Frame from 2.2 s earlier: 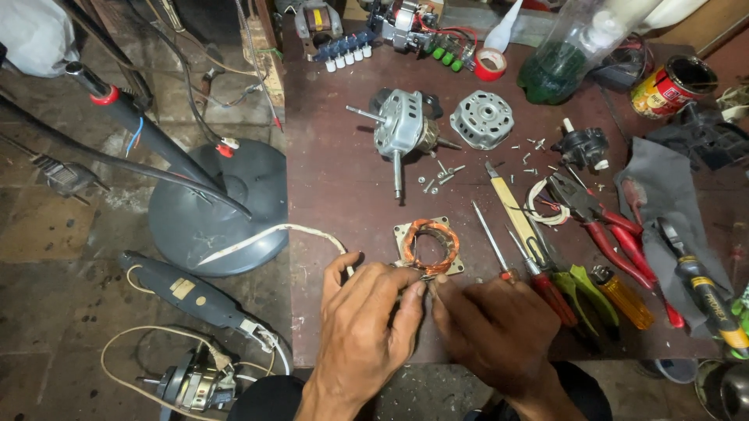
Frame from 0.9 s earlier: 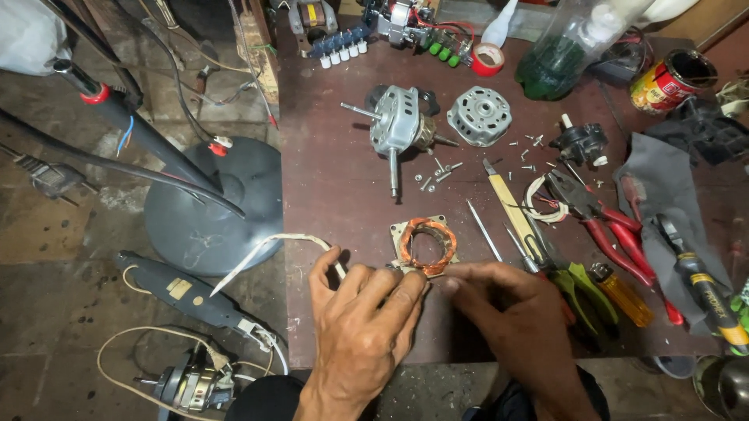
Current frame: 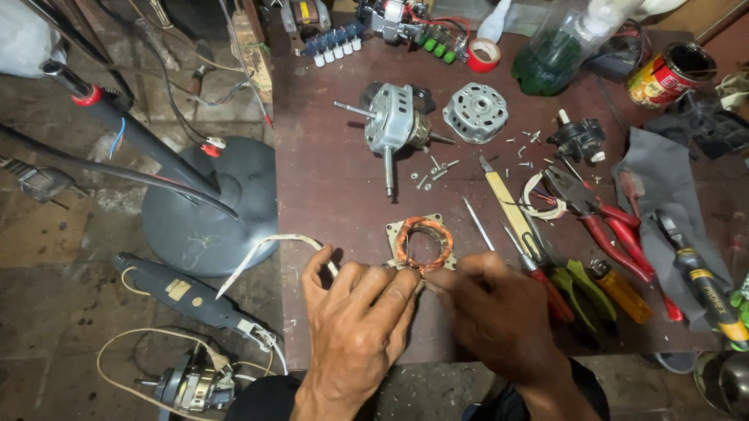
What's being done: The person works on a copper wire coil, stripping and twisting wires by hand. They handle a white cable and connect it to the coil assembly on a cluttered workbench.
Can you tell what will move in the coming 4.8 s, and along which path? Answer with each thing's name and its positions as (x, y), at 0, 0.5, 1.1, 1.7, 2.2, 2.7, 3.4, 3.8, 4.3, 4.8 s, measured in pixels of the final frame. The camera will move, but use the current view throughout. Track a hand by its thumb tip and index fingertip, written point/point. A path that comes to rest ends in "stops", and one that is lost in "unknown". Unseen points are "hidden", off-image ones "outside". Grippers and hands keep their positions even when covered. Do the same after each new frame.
right hand: (437, 296)/(434, 274) (431, 295)/(421, 286) (440, 285)/(445, 276) (439, 289)/(435, 279) (437, 287)/(437, 287) (435, 291)/(431, 286) (447, 291)/(437, 291) (451, 288)/(452, 304) (445, 279)/(441, 289) (432, 295)/(426, 287)

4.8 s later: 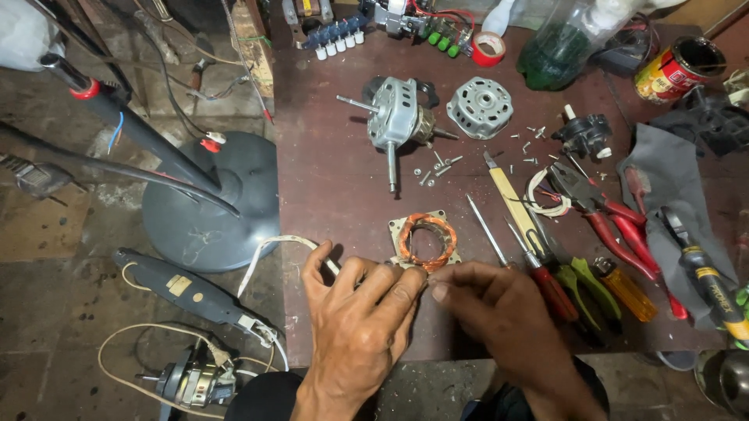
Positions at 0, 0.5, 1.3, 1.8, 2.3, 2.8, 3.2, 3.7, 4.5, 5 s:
right hand: (434, 292)/(428, 284) (445, 285)/(446, 275) (436, 287)/(434, 285) (453, 300)/(456, 282) (466, 297)/(442, 283) (438, 300)/(436, 283) (451, 282)/(448, 276) (443, 289)/(439, 283) (447, 298)/(448, 292) (445, 288)/(439, 280)

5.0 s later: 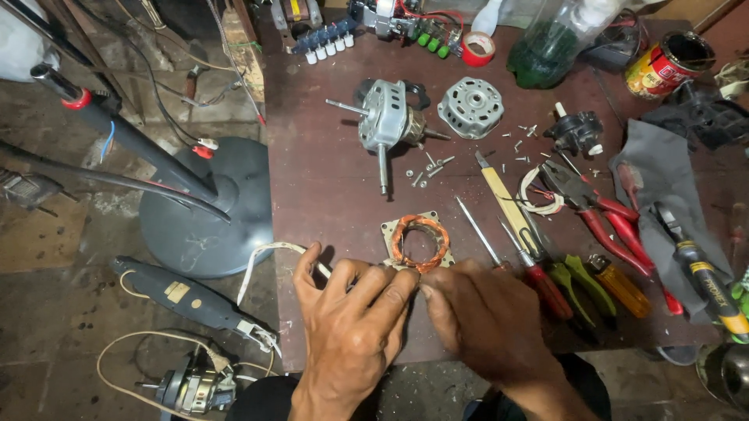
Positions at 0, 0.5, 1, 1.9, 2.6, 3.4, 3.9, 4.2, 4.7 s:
white sleeved cable: (302, 249) (300, 249) (299, 250) (298, 258) (263, 256) (310, 268) (320, 265) (316, 285) (273, 297)
left hand: (407, 279)/(411, 274) (409, 281)/(411, 275) (410, 281)/(410, 275) (379, 306)/(382, 289) (340, 299)/(345, 280) (322, 275)/(341, 268) (330, 287)/(348, 266) (368, 291)/(355, 275) (398, 283)/(398, 263)
right hand: (436, 290)/(430, 282) (429, 290)/(426, 300) (440, 295)/(432, 282) (429, 294)/(427, 285) (430, 289)/(429, 285) (430, 289)/(428, 294) (428, 288)/(426, 287) (429, 288)/(423, 286) (431, 288)/(424, 280)

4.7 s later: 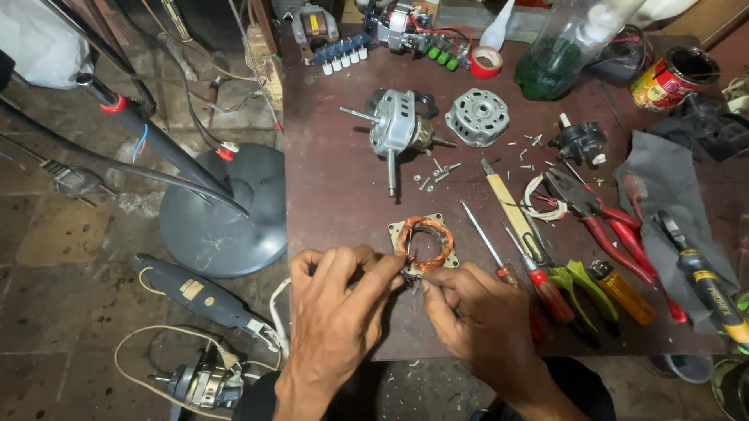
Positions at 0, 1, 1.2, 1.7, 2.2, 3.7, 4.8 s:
white sleeved cable: (287, 283) (305, 285) (305, 283) (313, 283) (309, 284) (329, 287) (299, 233)
left hand: (402, 275)/(403, 256) (392, 277)/(395, 278) (396, 279)/(398, 272) (387, 274)/(387, 270) (399, 281)/(395, 268) (315, 301)/(323, 274) (409, 327)/(397, 292)

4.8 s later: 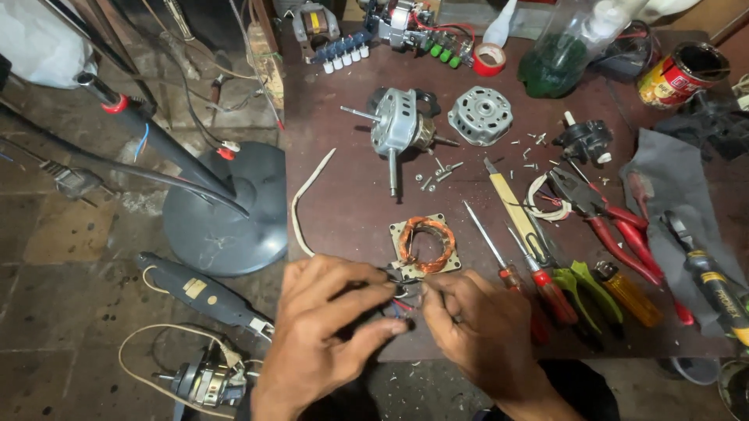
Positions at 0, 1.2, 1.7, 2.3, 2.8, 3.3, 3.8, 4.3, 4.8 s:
left hand: (409, 329)/(398, 293) (392, 285)/(394, 267) (400, 288)/(406, 278) (409, 286)/(405, 283) (410, 282)/(415, 276) (417, 277)/(418, 277) (411, 276)/(409, 280) stops
right hand: (428, 285)/(434, 284) (429, 319)/(433, 277) (406, 315)/(415, 306) (460, 274)/(448, 246) (438, 262)/(434, 257) (443, 270)/(438, 265) (448, 265)/(438, 261) (447, 265)/(440, 257) (441, 271)/(438, 259)

